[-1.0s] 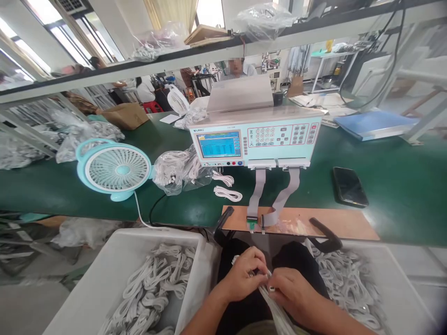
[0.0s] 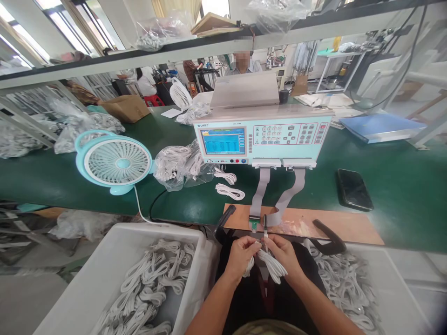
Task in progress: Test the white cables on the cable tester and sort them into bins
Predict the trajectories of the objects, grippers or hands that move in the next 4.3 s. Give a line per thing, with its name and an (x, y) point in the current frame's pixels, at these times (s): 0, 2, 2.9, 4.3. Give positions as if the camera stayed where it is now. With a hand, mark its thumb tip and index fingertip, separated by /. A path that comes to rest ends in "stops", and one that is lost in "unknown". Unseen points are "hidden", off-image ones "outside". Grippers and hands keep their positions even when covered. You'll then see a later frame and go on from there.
coiled white cable: (249, 266) hidden (278, 294) (270, 264)
left hand: (261, 244)/(260, 247) (258, 231)/(254, 245) (268, 248)/(272, 260) (264, 257)/(268, 254)
right hand: (265, 240)/(263, 245) (264, 237)/(262, 241) (306, 304)/(300, 280) (266, 243)/(269, 251)

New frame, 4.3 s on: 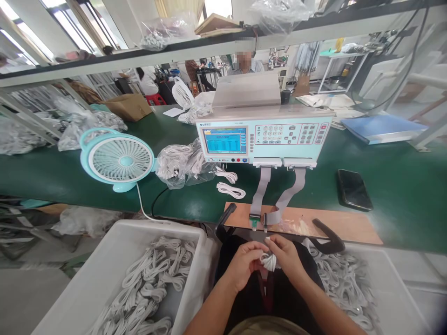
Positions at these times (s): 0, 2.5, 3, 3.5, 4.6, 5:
coiled white cable: hidden hidden hidden (182, 303) (282, 295) (289, 266)
coiled white cable: hidden hidden hidden (173, 326) (245, 316) (267, 312)
left hand: (263, 254)/(267, 251) (172, 286)/(172, 281) unknown

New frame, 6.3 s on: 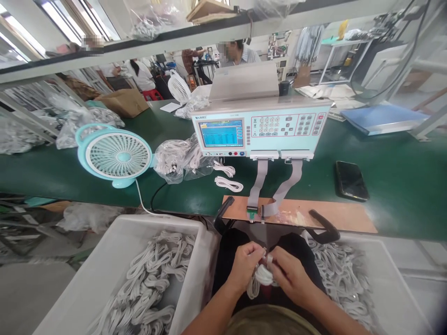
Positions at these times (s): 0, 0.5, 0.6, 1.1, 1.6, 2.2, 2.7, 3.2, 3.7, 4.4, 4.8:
coiled white cable: (264, 274) (263, 243) (263, 242) (262, 241) (262, 240) (262, 241) (262, 241) (262, 239) (313, 278) hidden hidden
coiled white cable: (253, 287) (252, 265) (252, 263) (249, 259) (246, 255) (248, 252) (241, 256) (248, 264) (256, 274) (270, 267) (265, 258)
left hand: (263, 249)/(263, 258) (257, 233)/(257, 237) (257, 232)/(257, 236) (253, 227)/(254, 239) (252, 223)/(256, 232) (252, 223)/(256, 230) (254, 220)/(257, 231) (255, 218)/(254, 233) (255, 241)/(260, 240) (272, 264)/(269, 250) (262, 244)/(261, 240)
right hand: (271, 261)/(267, 266) (262, 228)/(261, 235) (262, 228)/(260, 233) (262, 224)/(259, 229) (261, 224)/(257, 227) (261, 224)/(257, 226) (260, 225)/(257, 227) (260, 226)/(260, 229) (299, 259)/(310, 269) (272, 258)/(274, 261) (264, 245)/(267, 249)

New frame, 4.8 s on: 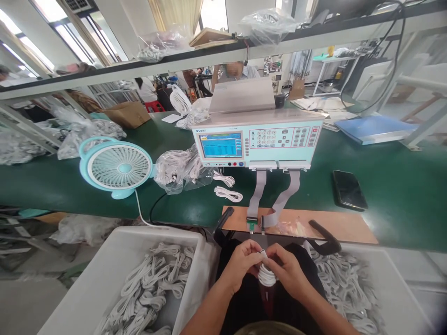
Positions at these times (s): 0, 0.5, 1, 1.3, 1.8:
coiled white cable: (266, 273) (267, 260) (263, 259) (260, 259) (260, 257)
left hand: (263, 257)/(261, 253) (259, 252)/(258, 246) (254, 239)/(256, 254) (252, 236)/(253, 250) (252, 236)/(257, 241)
right hand: (265, 258)/(267, 262) (262, 242)/(265, 247) (261, 237)/(261, 242) stops

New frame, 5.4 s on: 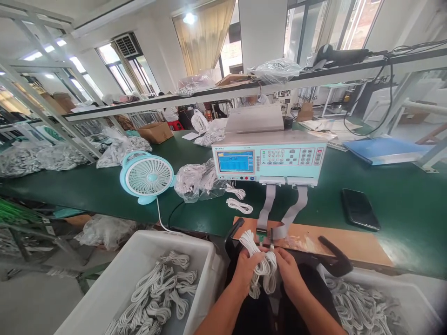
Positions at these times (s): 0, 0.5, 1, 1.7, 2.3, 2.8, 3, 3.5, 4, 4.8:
coiled white cable: (251, 249) (273, 288) (283, 290) (273, 270) (273, 268) (271, 264) (271, 263) (272, 264) (272, 263) (332, 313)
coiled white cable: (254, 284) hidden hidden (257, 286) (255, 279) (259, 273) (258, 271) (261, 272) (260, 273) (270, 299)
left hand: (266, 252)/(267, 251) (289, 313)/(284, 300) (287, 311)/(286, 287) (266, 262)/(268, 258) (264, 252)/(265, 263) (261, 246)/(264, 257) (262, 246)/(265, 259) (261, 245)/(265, 256) (263, 242)/(263, 255) (263, 257)/(269, 265)
right hand: (270, 248)/(271, 256) (320, 290)/(322, 293) (291, 281)/(291, 290) (271, 250)/(273, 259) (270, 249)/(271, 255) (271, 247)/(270, 253) (271, 248)/(270, 253) (271, 245)/(267, 249) (270, 248)/(268, 252) (316, 288)/(324, 297)

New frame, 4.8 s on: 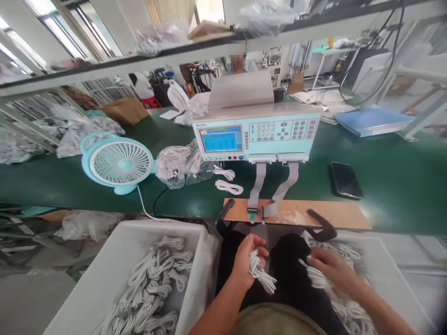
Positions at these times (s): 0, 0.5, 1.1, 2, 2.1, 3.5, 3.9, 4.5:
coiled white cable: (261, 273) (274, 271) (259, 278) (266, 244) (266, 246) hidden hidden (254, 243)
left hand: (254, 236)/(260, 242) (275, 252)/(273, 250) (264, 245)/(259, 257) (257, 233)/(258, 238) (255, 232)/(255, 242) (177, 268)/(176, 259) (191, 264)/(194, 250) (154, 242)/(155, 239)
right hand: (303, 257)/(311, 264) (281, 258)/(283, 272) (259, 267)/(258, 269) (263, 227)/(259, 230) (262, 225)/(259, 229) unknown

